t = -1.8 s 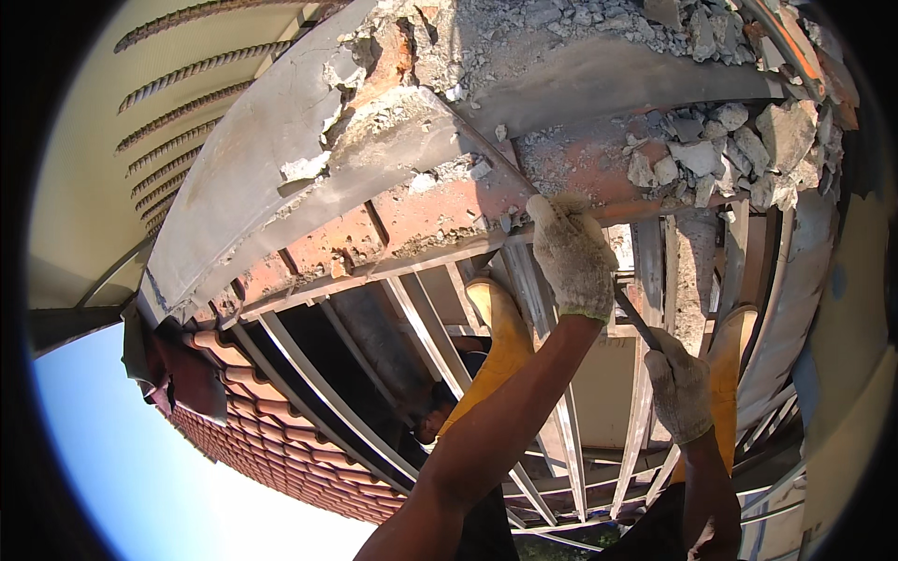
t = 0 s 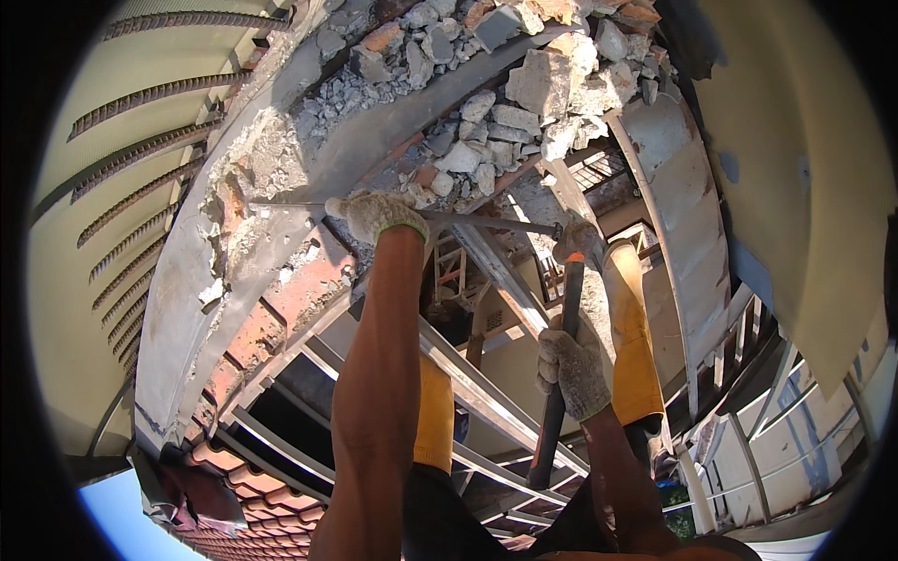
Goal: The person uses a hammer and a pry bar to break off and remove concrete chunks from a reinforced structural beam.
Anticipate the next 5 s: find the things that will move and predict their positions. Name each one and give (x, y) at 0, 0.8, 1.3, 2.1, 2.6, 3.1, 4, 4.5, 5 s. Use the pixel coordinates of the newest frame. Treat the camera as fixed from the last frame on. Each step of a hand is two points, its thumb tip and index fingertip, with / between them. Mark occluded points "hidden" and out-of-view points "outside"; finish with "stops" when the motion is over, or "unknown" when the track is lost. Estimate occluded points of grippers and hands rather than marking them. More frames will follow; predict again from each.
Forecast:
long steel pry bar: (407, 215) (404, 199) (413, 191) (399, 202) (403, 195) (402, 198) (398, 203) (374, 188) (382, 193)
hammer with orange and black handle: (570, 323) (572, 302) (605, 303) (551, 296) (564, 291) (585, 292) (506, 44) (488, 45) (488, 45)
left hand: (409, 198)/(383, 195) (370, 171)/(374, 172) (333, 178)/(360, 170) (324, 185)/(362, 174) (334, 179)/(372, 166) (333, 182)/(368, 169) (331, 185)/(371, 170) (323, 183)/(367, 169) (327, 181)/(379, 166)
right hand: (552, 330)/(561, 329) (553, 313)/(561, 312) (581, 307)/(587, 307) (583, 298)/(591, 299) (552, 299)/(558, 299) (560, 312)/(567, 310) (505, 65)/(511, 30) (469, 200)/(498, 189) (470, 197)/(497, 189)

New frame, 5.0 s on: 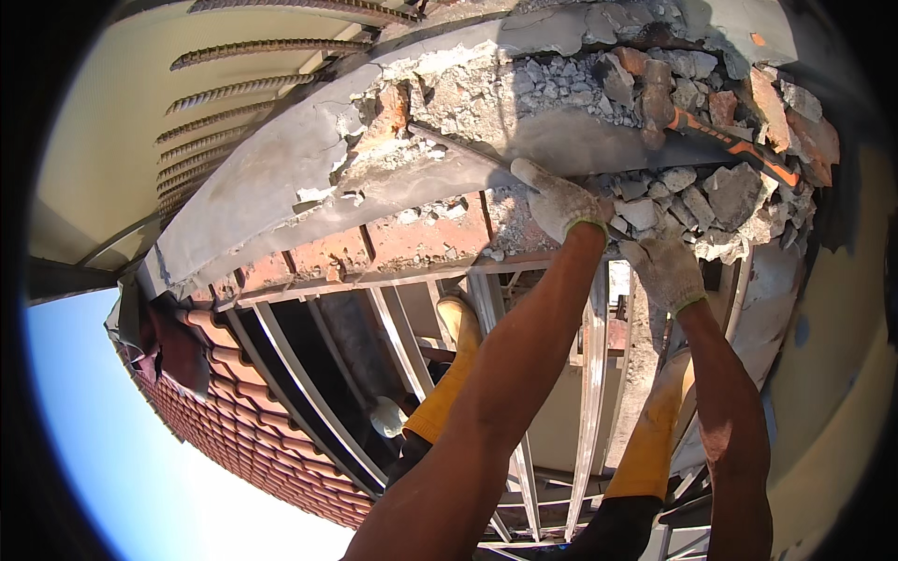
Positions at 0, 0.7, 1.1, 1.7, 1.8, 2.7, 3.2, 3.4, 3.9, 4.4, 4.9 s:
long steel pry bar: (547, 196) (517, 252) (542, 237) (562, 264) (606, 264) (690, 347) (669, 323) (509, 345) (508, 364) (510, 361) (530, 361)
hammer with orange and black handle: (716, 136) (716, 136) (716, 136) (716, 136) (716, 136) (716, 136) (716, 136) (716, 136) (738, 117) (735, 120) (638, 158)
orange brick chunk: (393, 109) (393, 109) (393, 109) (393, 102) (405, 107) (561, 86) hidden hidden hidden hidden hidden
left hand: (509, 157)/(554, 166) (479, 179)/(553, 195) (437, 145)/(367, 132) (436, 117)/(403, 84) (436, 126)/(405, 95) (583, 110)/(539, 67) (705, 290)/(665, 262) (532, 362)/(549, 377) (512, 381)/(525, 395) (514, 376)/(525, 391) (529, 370)/(543, 383)
right hand: (622, 251)/(642, 253) (604, 401)/(594, 375) (597, 341)/(610, 341) (610, 393)/(623, 403) (630, 412)/(638, 417) (667, 474)/(672, 479) (648, 486)/(660, 477) (702, 313)/(728, 272) (733, 147)/(735, 110) (727, 145)/(737, 127) (642, 162)/(630, 116)

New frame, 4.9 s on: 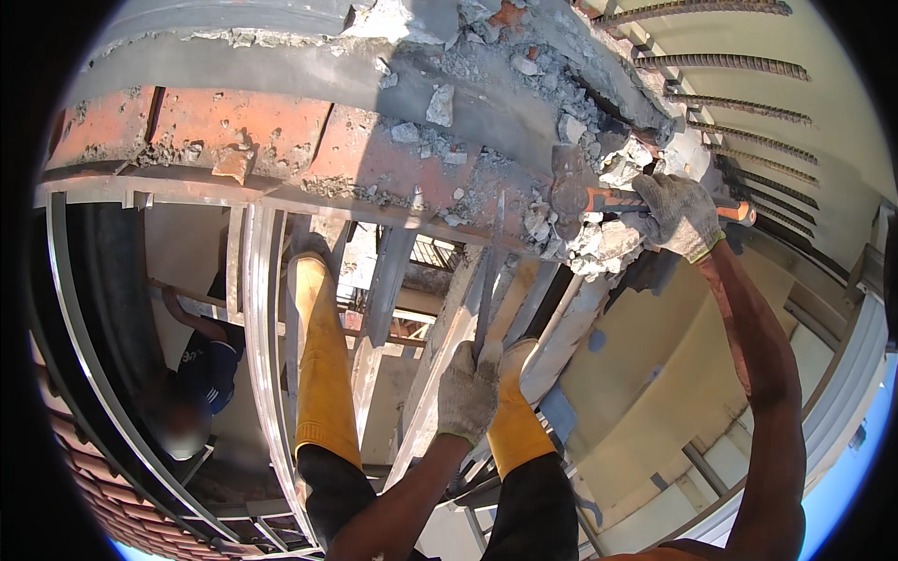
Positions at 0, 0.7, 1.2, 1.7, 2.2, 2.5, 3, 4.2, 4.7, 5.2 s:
long steel pry bar: (481, 337) (458, 328) (463, 316) (440, 315) (442, 318) (428, 327) (441, 320) (424, 312) (432, 313) (462, 324)
hammer with orange and black handle: (638, 203) (626, 198) (685, 159) (644, 165) (638, 207) (626, 171) (642, 210) (662, 225) (651, 184) (651, 184)
grey concrete chunk: hidden hidden hidden hidden hidden hidden hidden hidden (638, 108) (603, 89)
left hand: (497, 343)/(484, 359) (475, 327)/(474, 348) (470, 318)/(473, 337) (455, 314)/(456, 338) (453, 311)/(456, 329) (447, 319)/(448, 329) (453, 321)/(452, 325) (439, 320)/(443, 319) (449, 322)/(447, 320) (528, 360)/(509, 362)
right hand: (638, 206)/(646, 180) (615, 204)/(632, 177) (655, 177)/(677, 164) (634, 180)/(657, 167) (627, 212)/(651, 191) (635, 190)/(661, 180) (634, 209)/(653, 190) (652, 228)/(663, 219) (624, 142)/(648, 112) (597, 100)/(615, 73)

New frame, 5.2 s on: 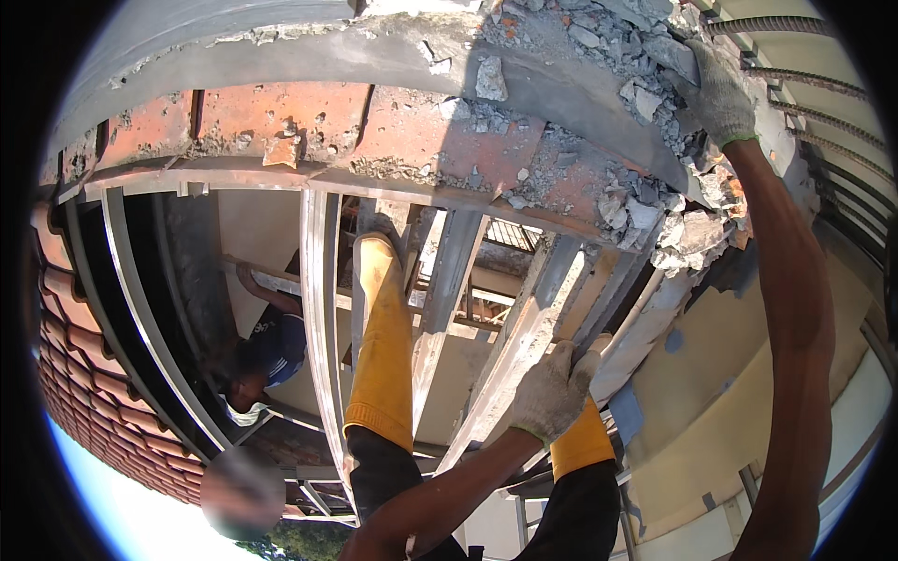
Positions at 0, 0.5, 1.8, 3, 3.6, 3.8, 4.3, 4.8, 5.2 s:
long steel pry bar: (524, 315) (554, 329) (533, 322) (453, 227) (470, 236) (477, 243) (476, 247) (486, 247) (496, 249)
grey concrete chunk: (676, 60) (772, 158) (672, 311) hidden hidden hidden hidden hidden hidden
left hand: (590, 361)/(571, 360) (569, 343)/(545, 357) (547, 313)/(523, 336) (477, 270)/(467, 285) (487, 266)/(470, 280) (492, 273)/(470, 279) (489, 270)/(469, 273) (491, 273)/(472, 275) (496, 280)/(481, 275)
right hand: (671, 73)/(688, 42) (763, 173)/(783, 159) (659, 315)/(667, 317) (614, 264)/(618, 252) (615, 243)/(622, 237) (613, 242)/(624, 240) (604, 181)/(658, 157) outside outside

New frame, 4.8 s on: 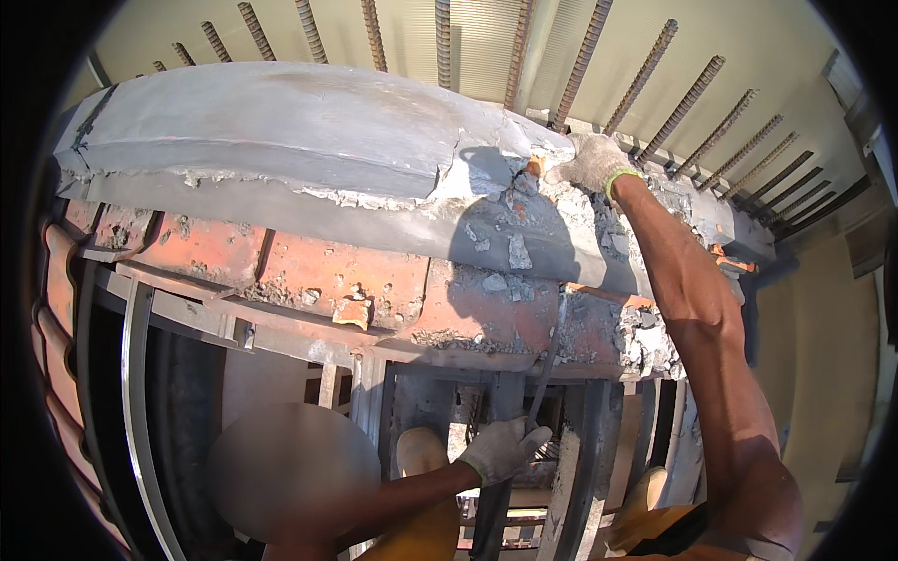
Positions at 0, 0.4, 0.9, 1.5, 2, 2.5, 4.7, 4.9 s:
long steel pry bar: (533, 414) (542, 414) (535, 424) (560, 430) (554, 408) (557, 420) (535, 418) (546, 417)
left hand: (545, 433)/(524, 446) (551, 440)/(532, 445) (553, 430)/(527, 441) (573, 441)/(547, 446) (564, 436)/(535, 429) (564, 437)/(536, 446) (550, 436)/(528, 436) (562, 437)/(537, 439)
right hand: (557, 174)/(572, 147) (569, 155)/(580, 137) (571, 141)/(570, 123) (581, 151)/(578, 133) (578, 127)/(582, 126) (540, 135)/(538, 116) (650, 240)/(649, 229) (692, 284)/(697, 286)

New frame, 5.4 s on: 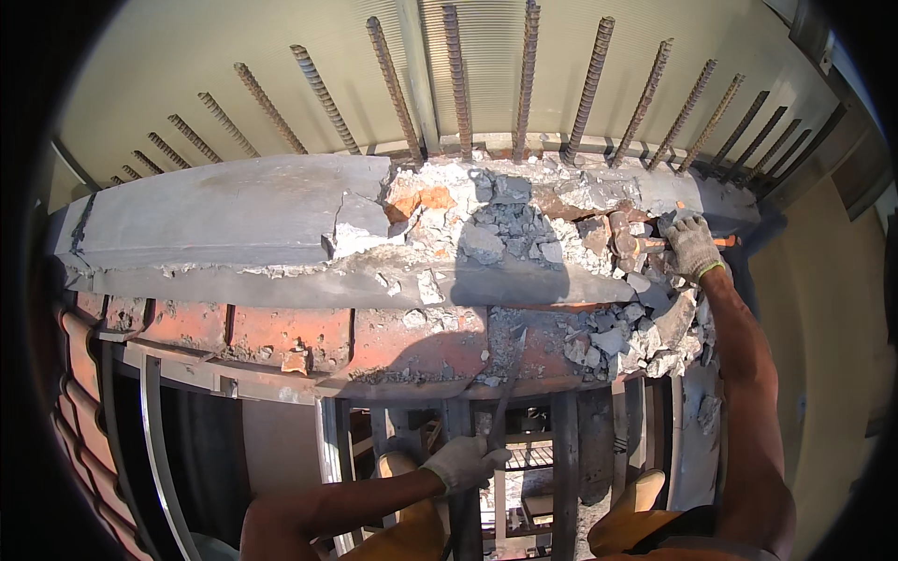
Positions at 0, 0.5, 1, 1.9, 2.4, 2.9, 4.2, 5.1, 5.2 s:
long steel pry bar: (495, 432) (493, 436) (496, 441) (506, 435) (496, 439) (510, 409) (473, 418) (351, 398) (361, 395)
hammer with orange and black handle: (671, 243) (621, 146) (546, 164) (540, 159) (551, 242) (643, 401) (645, 403) (537, 319) (587, 306)
left hand: (508, 451)/(483, 460) (505, 453)/(483, 463) (509, 452)/(496, 446) (519, 451)/(503, 457) (512, 450)/(490, 454) (532, 404)/(523, 413) (490, 416)/(487, 438) (377, 410)/(389, 415) (384, 409)/(397, 413)
right hand: (667, 257)/(672, 234) (611, 131)/(602, 156) (544, 141)/(549, 165) (537, 145)/(536, 172) (550, 230)/(565, 251) (646, 409)/(661, 403) (643, 417)/(660, 410) (550, 324)/(571, 310) (595, 312)/(615, 301)

